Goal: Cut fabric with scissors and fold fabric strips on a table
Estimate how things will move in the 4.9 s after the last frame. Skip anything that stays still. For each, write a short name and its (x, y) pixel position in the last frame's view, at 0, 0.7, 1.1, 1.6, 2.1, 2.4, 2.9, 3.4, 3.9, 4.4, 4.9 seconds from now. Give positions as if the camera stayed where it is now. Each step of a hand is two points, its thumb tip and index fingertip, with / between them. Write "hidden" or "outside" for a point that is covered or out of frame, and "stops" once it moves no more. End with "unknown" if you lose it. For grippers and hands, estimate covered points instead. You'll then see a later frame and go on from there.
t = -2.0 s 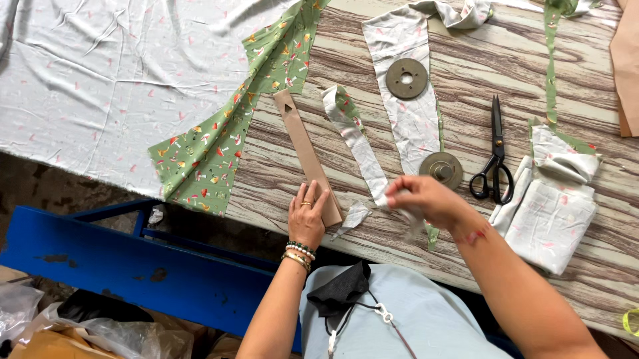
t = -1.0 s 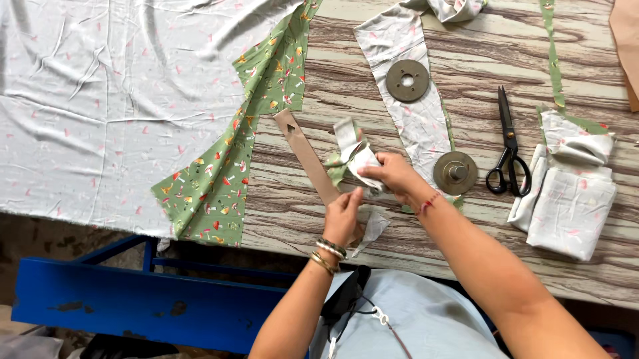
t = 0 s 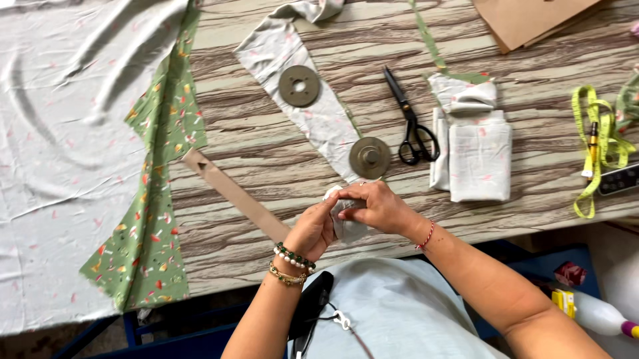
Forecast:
narrow pale fabric strip: (345, 213) (466, 134) (424, 177) (419, 161) (459, 136) (479, 130) (465, 148) hidden hidden hidden hidden
folded pale fabric bundle: (476, 160) (476, 160) (476, 160) (480, 152) (490, 150) (531, 148) (497, 149) (480, 155) stops
left hand: (337, 190)/(346, 203) (379, 190)/(375, 187) (414, 166)/(426, 180) (420, 163)/(417, 149) (461, 146)/(456, 126) (482, 138)/(472, 115) (460, 191)/(457, 172) (361, 207)/(349, 189) (361, 210)/(356, 207) (380, 215)/(382, 205) (381, 198)/(378, 194)
right hand: (338, 216)/(332, 199) (481, 135)/(481, 122) (433, 186)/(431, 179) (470, 199)/(468, 168) (465, 193)/(462, 175) (582, 157)/(572, 149) (499, 174)/(500, 165) (398, 173)/(400, 154) (377, 172)/(381, 157) (381, 189)/(385, 189) (386, 202)/(391, 192)

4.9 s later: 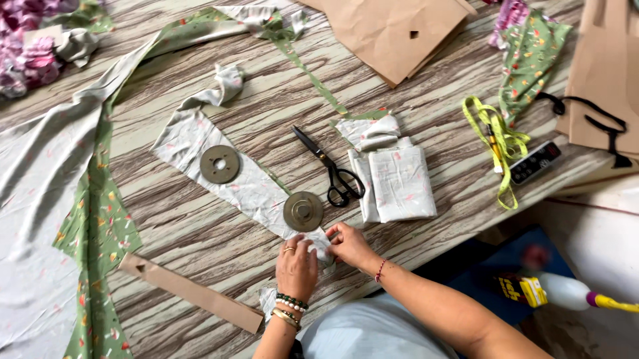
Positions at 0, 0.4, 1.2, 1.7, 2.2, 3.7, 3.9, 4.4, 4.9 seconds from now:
black tailor scissors: (329, 165) (329, 165) (329, 165) (329, 165) (329, 165) (394, 276) (388, 278) (378, 275) (374, 276)
round metal weight with knob: (304, 211) (304, 211) (304, 211) (299, 210) (299, 196) stops
left hand: (315, 249)/(312, 246) (318, 255)/(315, 241) (319, 266)/(320, 250) (329, 268)/(325, 252) (334, 275)/(325, 258) (343, 292)/(343, 271) stops
right hand: (326, 250)/(328, 238) (335, 256)/(332, 242) (342, 253)/(337, 244) (297, 217)/(298, 202) (297, 203)/(299, 191) (408, 296)/(412, 289) (397, 300)/(403, 291) (382, 295)/(389, 286) (377, 295)/(385, 289)

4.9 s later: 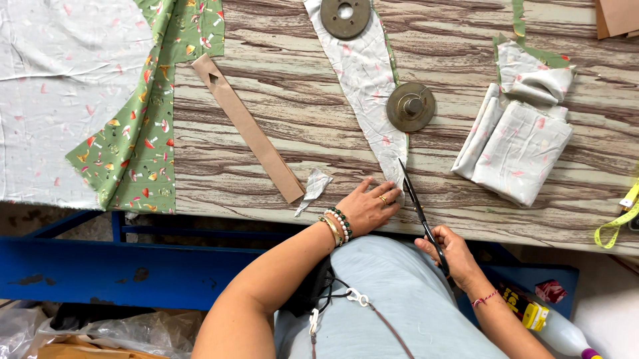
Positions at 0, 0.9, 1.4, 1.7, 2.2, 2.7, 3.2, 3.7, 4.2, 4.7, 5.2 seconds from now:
black tailor scissors: (426, 225) (464, 175) (453, 154) (447, 153) (459, 187) (437, 224) (429, 220) (430, 221) (428, 207) (425, 197) (421, 186)
left hand: (385, 221)/(397, 206) (392, 220)/(399, 203) (394, 210)/(393, 206) (394, 209)/(392, 208) (390, 205)/(392, 202) (394, 191)/(396, 168) (393, 194)/(396, 170) unknown
right hand: (417, 242)/(425, 242) (485, 198)/(500, 182) (483, 175)/(487, 147) (474, 174)/(477, 148) (477, 220)/(494, 197) (429, 246)/(441, 245) (417, 234)/(428, 234) (421, 236)/(431, 239) (419, 223)/(431, 226) (417, 215)/(430, 216) (413, 206)/(426, 210)

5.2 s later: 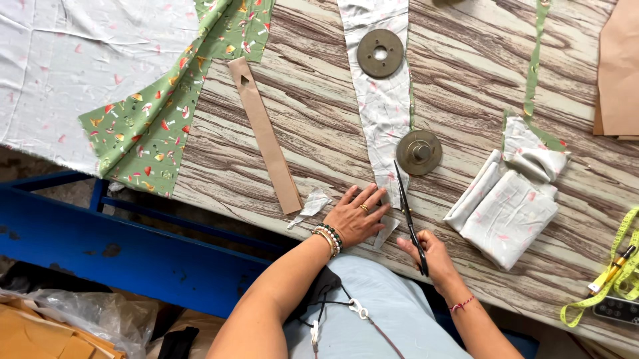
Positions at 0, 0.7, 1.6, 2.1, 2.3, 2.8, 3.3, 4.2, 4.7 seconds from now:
black tailor scissors: (410, 223) (406, 201) (404, 179) (402, 166) (398, 160) (395, 156) (393, 148) (392, 149) (392, 144)
left hand: (385, 226)/(390, 205) (385, 226)/(390, 205) (387, 227)/(392, 205) (386, 226)/(392, 205) (385, 225)/(391, 204) (380, 139)/(373, 112) (378, 138)/(373, 113) (391, 70)/(383, 27) (371, 30)/(393, 1)
right hand: (398, 240)/(409, 247) (395, 219)/(408, 226) (391, 197)/(404, 205) (388, 182)/(402, 192) (386, 175)/(400, 186) (383, 175)/(398, 184) (382, 166)/(397, 176) (377, 166)/(400, 173) (378, 163)/(402, 171)

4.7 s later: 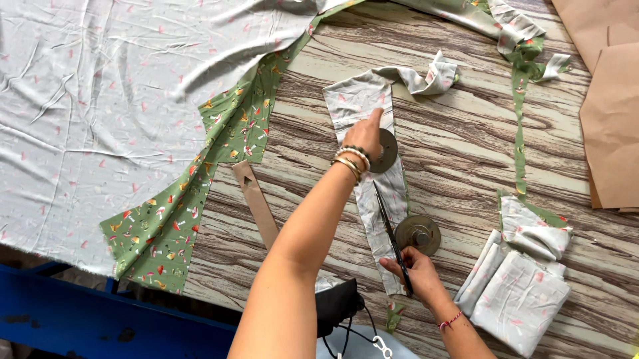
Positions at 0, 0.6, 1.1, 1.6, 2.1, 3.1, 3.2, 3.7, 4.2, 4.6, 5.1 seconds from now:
black tailor scissors: (392, 239) (392, 235) (388, 233) (382, 232) (375, 221) (367, 192) (367, 191) (361, 179) (356, 163) (354, 156) (344, 145)
flat metal ring weight: (380, 151) (406, 142) stops
left hand: (363, 136)/(381, 111) (393, 135)/(397, 124) (371, 215)/(361, 187) stops
right hand: (381, 260)/(405, 267) (381, 259)/(405, 266) (382, 253)/(401, 261) (380, 248)/(394, 256) (374, 236)/(389, 244) (369, 204)/(384, 213) (369, 205)/(384, 214) (364, 190)/(381, 199) (359, 177)/(378, 187) (358, 172)/(377, 181) (352, 162)/(371, 171)

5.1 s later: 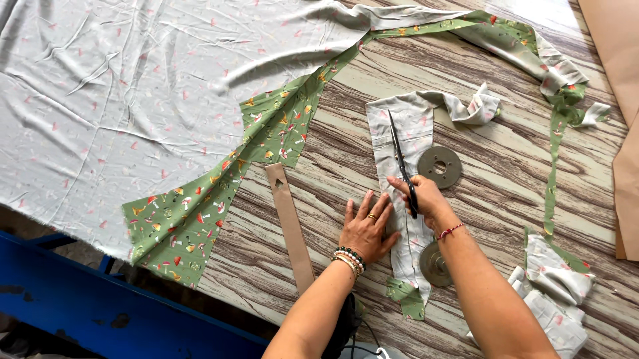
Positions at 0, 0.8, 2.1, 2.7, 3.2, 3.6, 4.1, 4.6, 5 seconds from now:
black tailor scissors: (401, 164) (395, 148) (466, 312) (465, 324) stops
folded pale fabric bundle: (552, 320) (552, 320) (552, 320) (552, 320) (552, 320) (552, 320) (535, 337) (562, 355) (557, 356)
narrow pale fabric strip: hidden (391, 202) (390, 210) (450, 294) (385, 324) (400, 345) (416, 350) (502, 350) outside
right hand: (387, 178)/(403, 189) (380, 158)/(396, 170) (443, 340)/(466, 338) (430, 291)/(431, 295) outside outside (479, 341)/(510, 338) outside outside

